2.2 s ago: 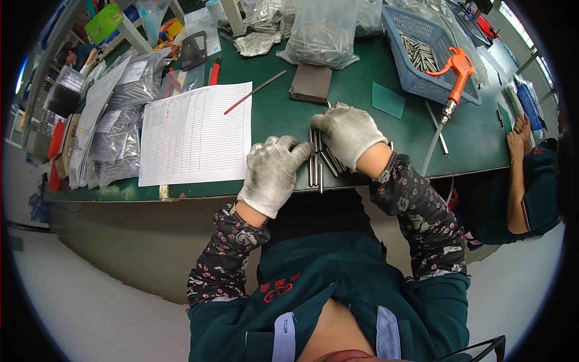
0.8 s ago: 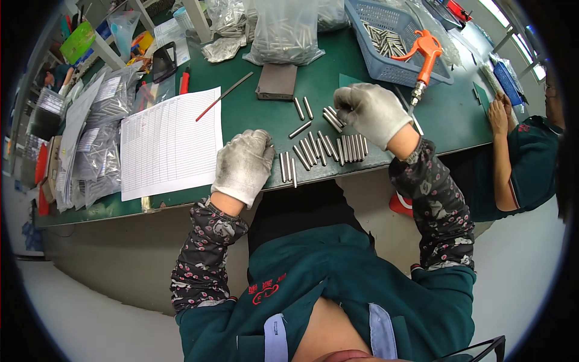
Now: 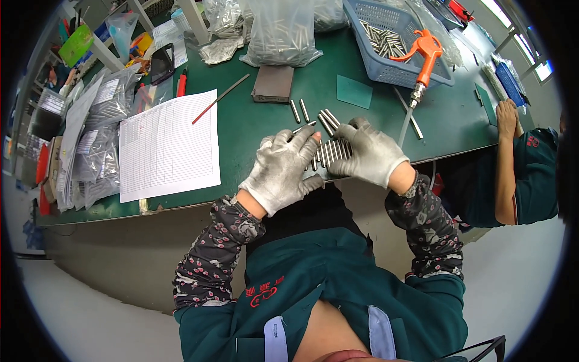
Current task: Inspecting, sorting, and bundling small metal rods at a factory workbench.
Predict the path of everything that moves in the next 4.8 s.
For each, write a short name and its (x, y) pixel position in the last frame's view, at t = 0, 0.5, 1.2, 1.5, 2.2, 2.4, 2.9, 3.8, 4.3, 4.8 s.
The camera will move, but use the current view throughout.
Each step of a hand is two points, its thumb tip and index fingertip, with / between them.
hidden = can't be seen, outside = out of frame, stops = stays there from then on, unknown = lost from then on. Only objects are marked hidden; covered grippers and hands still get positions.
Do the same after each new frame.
bunch of small metal rods: (326, 154) (325, 160) (318, 160) (318, 160) (315, 159) (313, 160) (319, 160) (309, 162) (320, 159) (323, 159)
pair of small metal rods: (299, 110) (299, 110) (299, 110) (299, 110) (299, 110) (299, 110) (299, 110) (301, 113) (369, 135) hidden
left hand: (318, 183)/(318, 135) (321, 180)/(313, 141) (290, 135)/(286, 121) (296, 126)/(292, 120) (255, 170)/(270, 159) (283, 180)/(269, 130) (299, 184)/(298, 142) (277, 170)/(261, 138) (287, 184)/(275, 147) (287, 185)/(278, 142)
right hand: (337, 160)/(343, 136) (328, 179)/(331, 145) (348, 115)/(345, 110) (370, 137)/(363, 133) (360, 172)/(348, 138) (358, 173)/(348, 137) (349, 176)/(340, 141) (308, 119)/(316, 115) (375, 141)/(379, 143) (372, 159)/(378, 140)

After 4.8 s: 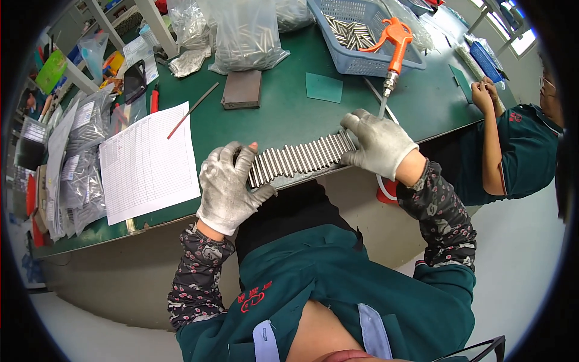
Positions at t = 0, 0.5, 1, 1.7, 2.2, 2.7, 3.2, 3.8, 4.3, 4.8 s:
bunch of small metal rods: (300, 158) (302, 160) (299, 160) (284, 167) (288, 165) (294, 162) (296, 162) (298, 162) (290, 164) (287, 164)
left hand: (267, 189)/(252, 147) (286, 183)/(275, 139) (283, 182)/(284, 145) (270, 191)/(266, 152) (293, 204)/(290, 152) (311, 197)/(306, 148) (315, 197)/(314, 144) (316, 199)/(317, 150) (327, 238)/(346, 193) (282, 222)/(276, 176)
right hand: (350, 153)/(354, 133) (340, 168)/(331, 135) (332, 169)/(322, 138) (316, 180)/(302, 147) (331, 196)/(334, 160) (337, 194)/(346, 158) (338, 194)/(347, 157) (339, 193)/(346, 159) stops

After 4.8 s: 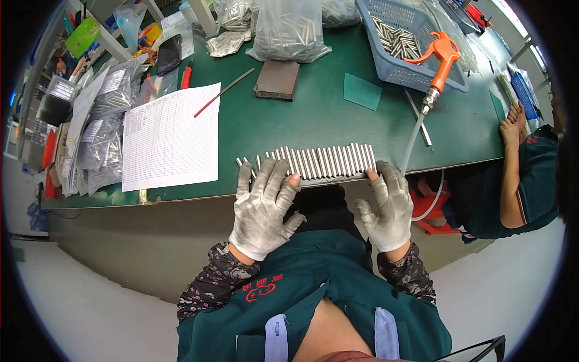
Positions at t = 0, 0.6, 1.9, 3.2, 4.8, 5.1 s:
left hand: (296, 220)/(299, 173) (306, 219)/(321, 174) (317, 178)/(305, 136) (327, 176)/(329, 143) (251, 130)/(253, 124) (251, 127)/(253, 122)
right hand: (362, 203)/(372, 172) (362, 203)/(372, 172) (363, 203)/(373, 172) (327, 149)/(318, 152) (289, 113)/(288, 98) (266, 108)/(262, 85)

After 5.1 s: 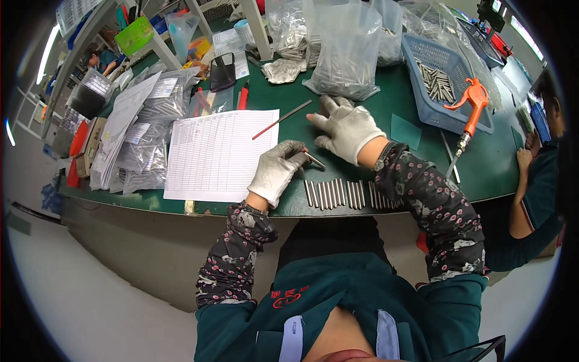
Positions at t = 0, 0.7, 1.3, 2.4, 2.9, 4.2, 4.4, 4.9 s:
brown sanding block: (331, 112) (342, 134) (332, 147) (338, 144) (335, 144) (352, 141) (357, 132) (355, 128)
small metal rod: (314, 160) (319, 163) (319, 168) (321, 165) (293, 98) (327, 152) (327, 154) (331, 155)
left hand: (305, 155)/(306, 151) (309, 159)/(307, 154) (308, 163)/(307, 156) (310, 163)/(308, 156) (309, 157)/(307, 154) (315, 148)/(314, 139) (320, 153)/(318, 146) (323, 149)/(322, 145)
right hand: (321, 139)/(317, 117) (347, 160)/(337, 121) (338, 170)/(324, 137) (342, 175)/(325, 146) (342, 167)/(326, 137) (359, 161)/(343, 133) (363, 158)/(350, 125) (355, 159)/(339, 130)

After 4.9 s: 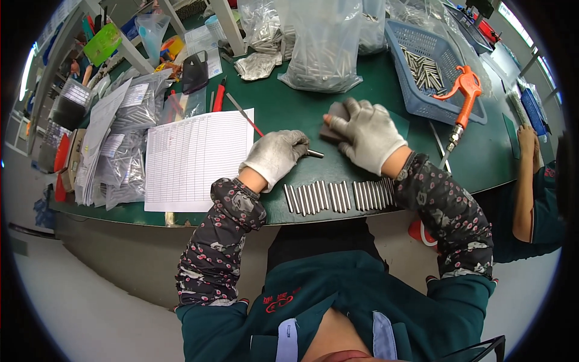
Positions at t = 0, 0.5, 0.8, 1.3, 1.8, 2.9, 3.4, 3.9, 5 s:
brown sanding block: (337, 124) (342, 121) (333, 133) (355, 124) stops
bunch of small metal rods: (341, 196) (341, 196) (341, 196) (341, 196) (355, 193) (352, 192) (349, 194) (340, 194) (343, 201)
left hand: (304, 148)/(303, 143) (307, 143)/(304, 144) (309, 146)/(304, 146) (312, 153)/(304, 151) (350, 212)/(336, 199) (348, 213)/(341, 164) (293, 185)/(283, 166) (309, 209)/(300, 186) (333, 240)/(347, 232)
right hand: (338, 157)/(320, 127) (342, 153)/(326, 122) (346, 152)/(328, 121) (372, 150)/(370, 113) (393, 211)/(397, 180) (374, 227)/(385, 185) (387, 202)/(397, 164) (380, 181)/(383, 159) (334, 209)/(337, 199)

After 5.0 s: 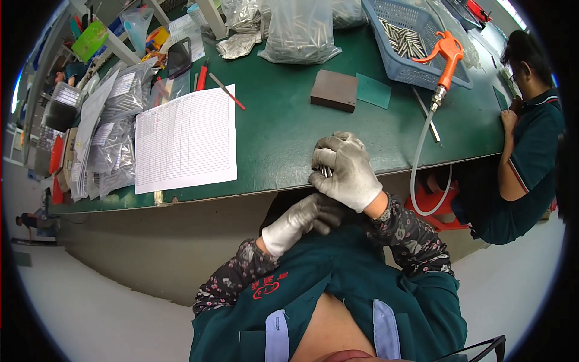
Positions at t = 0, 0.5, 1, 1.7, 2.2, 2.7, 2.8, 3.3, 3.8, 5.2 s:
bunch of small metal rods: (327, 168) (328, 187) (329, 183) (308, 144) (306, 140) (300, 135) (295, 132) (297, 133) (315, 134) (299, 130)
small metal rod: hidden hidden hidden hidden hidden (343, 118) (326, 121) hidden hidden hidden
left hand: (319, 207)/(334, 200) (307, 170)/(344, 166) (349, 208)/(348, 193) (332, 170)/(322, 128) (331, 162)/(323, 129) (323, 160)/(311, 125) (319, 152)/(305, 123) (322, 151)/(308, 123) (332, 155)/(321, 119) (313, 132)/(306, 116)
right hand: (318, 176)/(320, 166) (318, 197)/(320, 182) (377, 158)/(326, 148) (302, 176)/(313, 114) (309, 148)/(307, 115) (351, 103)/(347, 100) (340, 121)/(336, 116) (326, 143)/(322, 133) (304, 156)/(315, 119) (331, 121)/(331, 113)

